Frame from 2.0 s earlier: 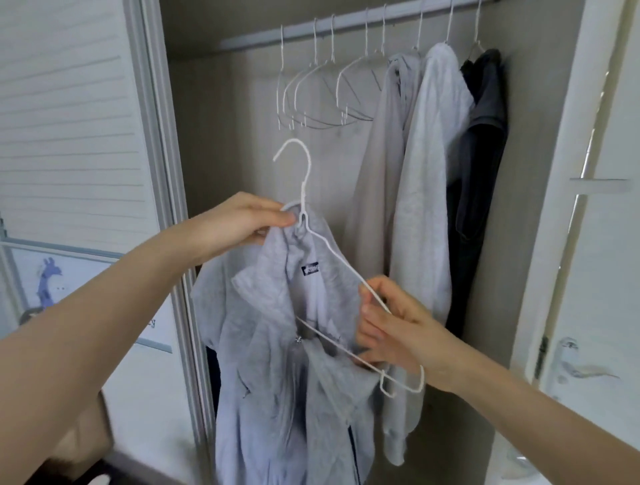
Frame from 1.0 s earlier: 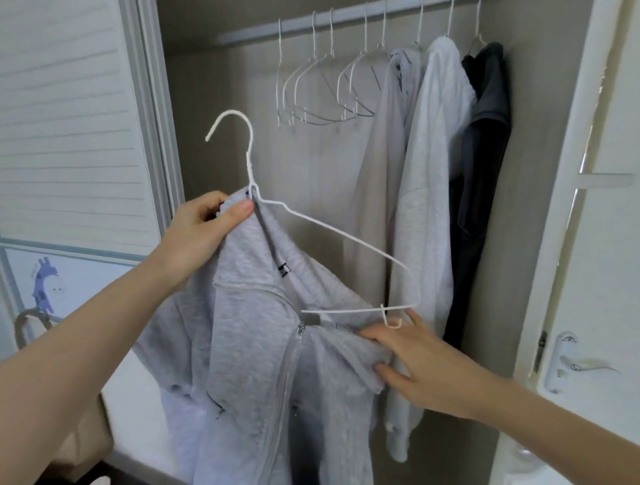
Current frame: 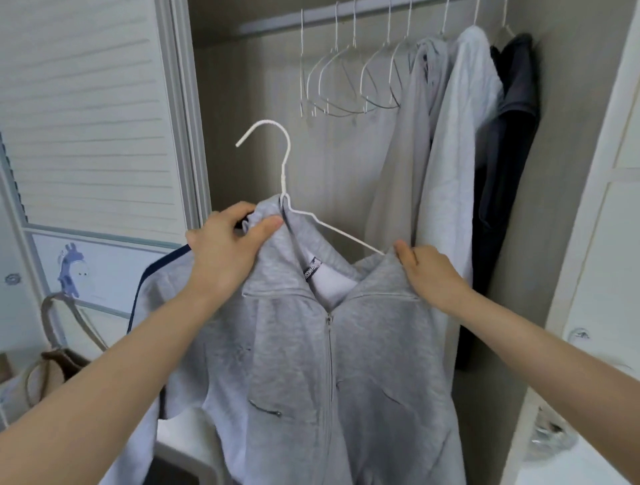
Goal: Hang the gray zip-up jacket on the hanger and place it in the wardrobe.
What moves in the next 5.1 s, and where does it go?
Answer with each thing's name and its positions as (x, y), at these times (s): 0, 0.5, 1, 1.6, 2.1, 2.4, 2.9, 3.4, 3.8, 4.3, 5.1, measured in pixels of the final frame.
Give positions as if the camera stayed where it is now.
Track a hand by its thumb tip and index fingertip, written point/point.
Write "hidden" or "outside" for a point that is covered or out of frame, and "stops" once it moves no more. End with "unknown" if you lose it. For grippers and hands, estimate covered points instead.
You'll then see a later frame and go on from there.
gray zip-up jacket: (315, 365) (311, 367) (295, 347) (320, 273) (378, 230) (367, 228) (350, 216) (357, 165) (369, 163) (360, 187) (355, 201)
white wire hanger: (288, 208) (354, 197) (297, 186) (330, 116) (368, 54) (383, 62) (417, 32) outside (417, 25) (412, 39) (412, 39)
left hand: (279, 212)/(264, 225) (235, 222)/(206, 247) (226, 211)/(225, 211) (274, 139)/(269, 146) (346, 110)/(361, 123) (383, 169)/(357, 99) (335, 198)/(341, 193) (337, 151)/(341, 154) (352, 158)/(355, 161) (340, 198)/(345, 179) (271, 306)/(274, 293)
right hand: (399, 241)/(400, 275) (381, 191)/(392, 232) (393, 227)/(400, 224) (416, 156)/(409, 192) (378, 50)/(395, 76) (369, 80)/(372, 96) (400, 54)/(404, 52) (400, 15)/(398, 16) (404, 42)/(406, 45) (368, 134)/(372, 95) (303, 283)/(308, 249)

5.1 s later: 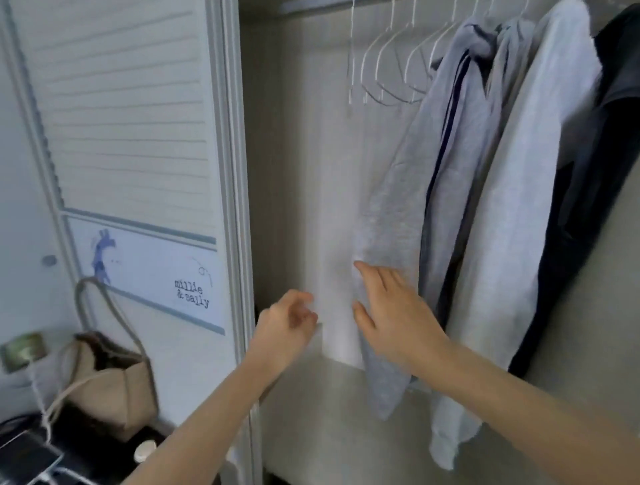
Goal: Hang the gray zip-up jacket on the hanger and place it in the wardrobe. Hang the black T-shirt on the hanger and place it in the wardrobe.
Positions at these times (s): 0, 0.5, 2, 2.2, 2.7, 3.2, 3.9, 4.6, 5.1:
left hand: (311, 318)/(314, 303) outside unknown
right hand: (352, 297)/(358, 257) outside unknown

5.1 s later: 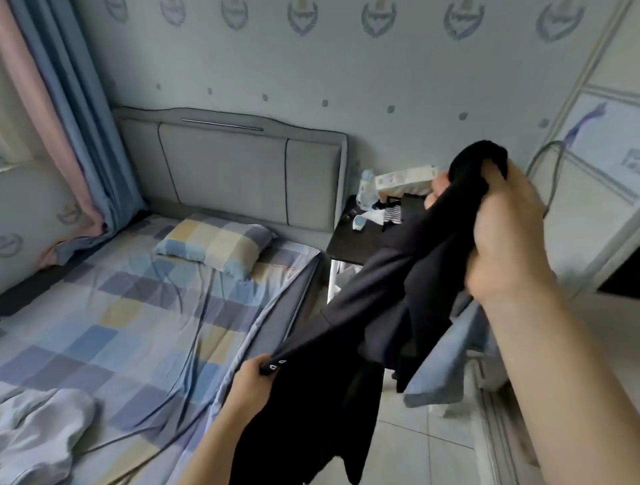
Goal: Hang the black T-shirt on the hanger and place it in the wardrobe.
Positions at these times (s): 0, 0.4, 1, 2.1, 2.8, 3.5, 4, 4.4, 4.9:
black T-shirt: (360, 325) (422, 341) (530, 260) outside outside outside outside outside outside
left hand: (280, 369)/(286, 371) (372, 296)/(405, 270) (490, 255)/(519, 237) outside outside outside outside outside outside
right hand: (470, 159)/(462, 159) (495, 346)/(480, 346) (608, 226)/(595, 222) outside outside outside outside outside unknown

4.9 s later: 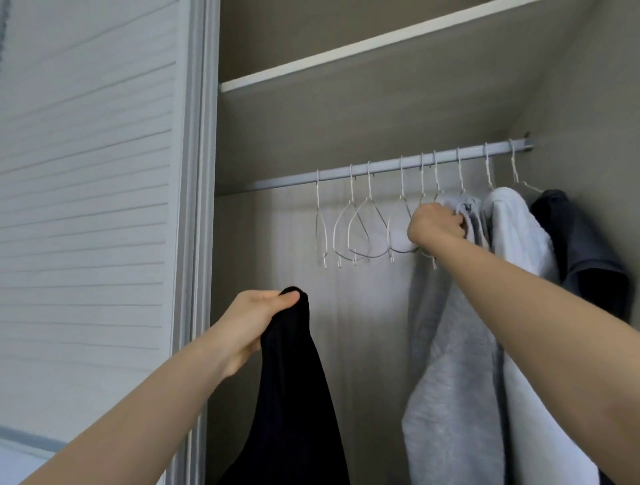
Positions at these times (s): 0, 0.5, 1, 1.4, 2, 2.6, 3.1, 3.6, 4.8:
black T-shirt: (290, 410) (294, 400) (278, 425) (278, 463) outside outside (270, 473) (263, 462) outside
white wire hanger: (422, 202) (426, 188) (434, 176) (433, 187) (498, 172) (498, 146) (496, 128) (431, 128) (340, 315)
left hand: (300, 295)/(306, 307) (304, 307)/(307, 324) (295, 321)/(304, 336) (295, 332)/(301, 345) (306, 340)/(309, 347) (296, 336)/(297, 345) (292, 321)/(291, 325) (278, 314)/(277, 318) (328, 299)/(311, 319)
right hand: (426, 231)/(432, 224) (438, 210)/(453, 202) (457, 192)/(463, 182) (476, 204)/(478, 205) (574, 215)/(563, 220) (615, 190)/(605, 225) outside outside (476, 384)/(495, 432)

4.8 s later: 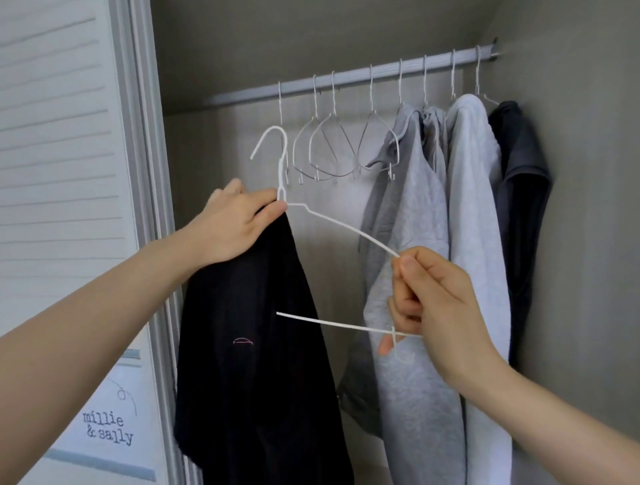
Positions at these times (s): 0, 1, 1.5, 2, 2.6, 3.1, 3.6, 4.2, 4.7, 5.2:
black T-shirt: (255, 360) (232, 393) (270, 419) (280, 397) (305, 350) (395, 313) (368, 291) (359, 230) (383, 242) (383, 234)
white wire hanger: (287, 210) (214, 212) (260, 260) (241, 232) (270, 194) (371, 143) (369, 108) (368, 103) (390, 123) (387, 112)
left hand: (281, 204)/(267, 223) (226, 192)/(209, 232) (272, 249)/(251, 278) (185, 259)/(168, 292) (232, 232)/(228, 265) (370, 264)/(377, 228) (354, 265)/(359, 230) (345, 249)/(353, 253) (369, 264)/(380, 269) (374, 243)/(391, 236)
right hand: (397, 259)/(403, 288) (362, 379)/(375, 369) (336, 275)/(333, 284) (366, 268)/(361, 257) (391, 208)/(377, 240) (416, 149)/(405, 160) (380, 113)/(372, 123) (385, 111)/(380, 121) (419, 125)/(410, 131) (421, 111)/(416, 122)

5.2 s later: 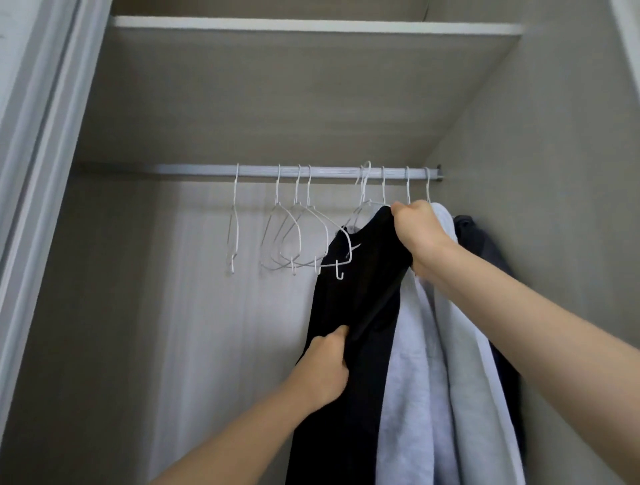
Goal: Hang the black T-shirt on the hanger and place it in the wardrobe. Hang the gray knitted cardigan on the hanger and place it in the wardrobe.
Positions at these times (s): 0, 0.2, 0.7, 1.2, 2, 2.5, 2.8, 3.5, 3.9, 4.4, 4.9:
black T-shirt: (350, 345) (343, 324) (324, 336) (306, 413) outside outside hidden hidden hidden hidden hidden
white wire hanger: (362, 205) (357, 188) (332, 203) (318, 203) hidden hidden hidden hidden hidden hidden hidden
left hand: (337, 355)/(358, 347) (326, 335)/(337, 332) (300, 373)/(314, 369) (282, 464)/(293, 460) unknown
right hand: (395, 210)/(391, 220) (386, 193)/(381, 201) (354, 214)/(352, 221) (338, 301)/(328, 251) outside unknown

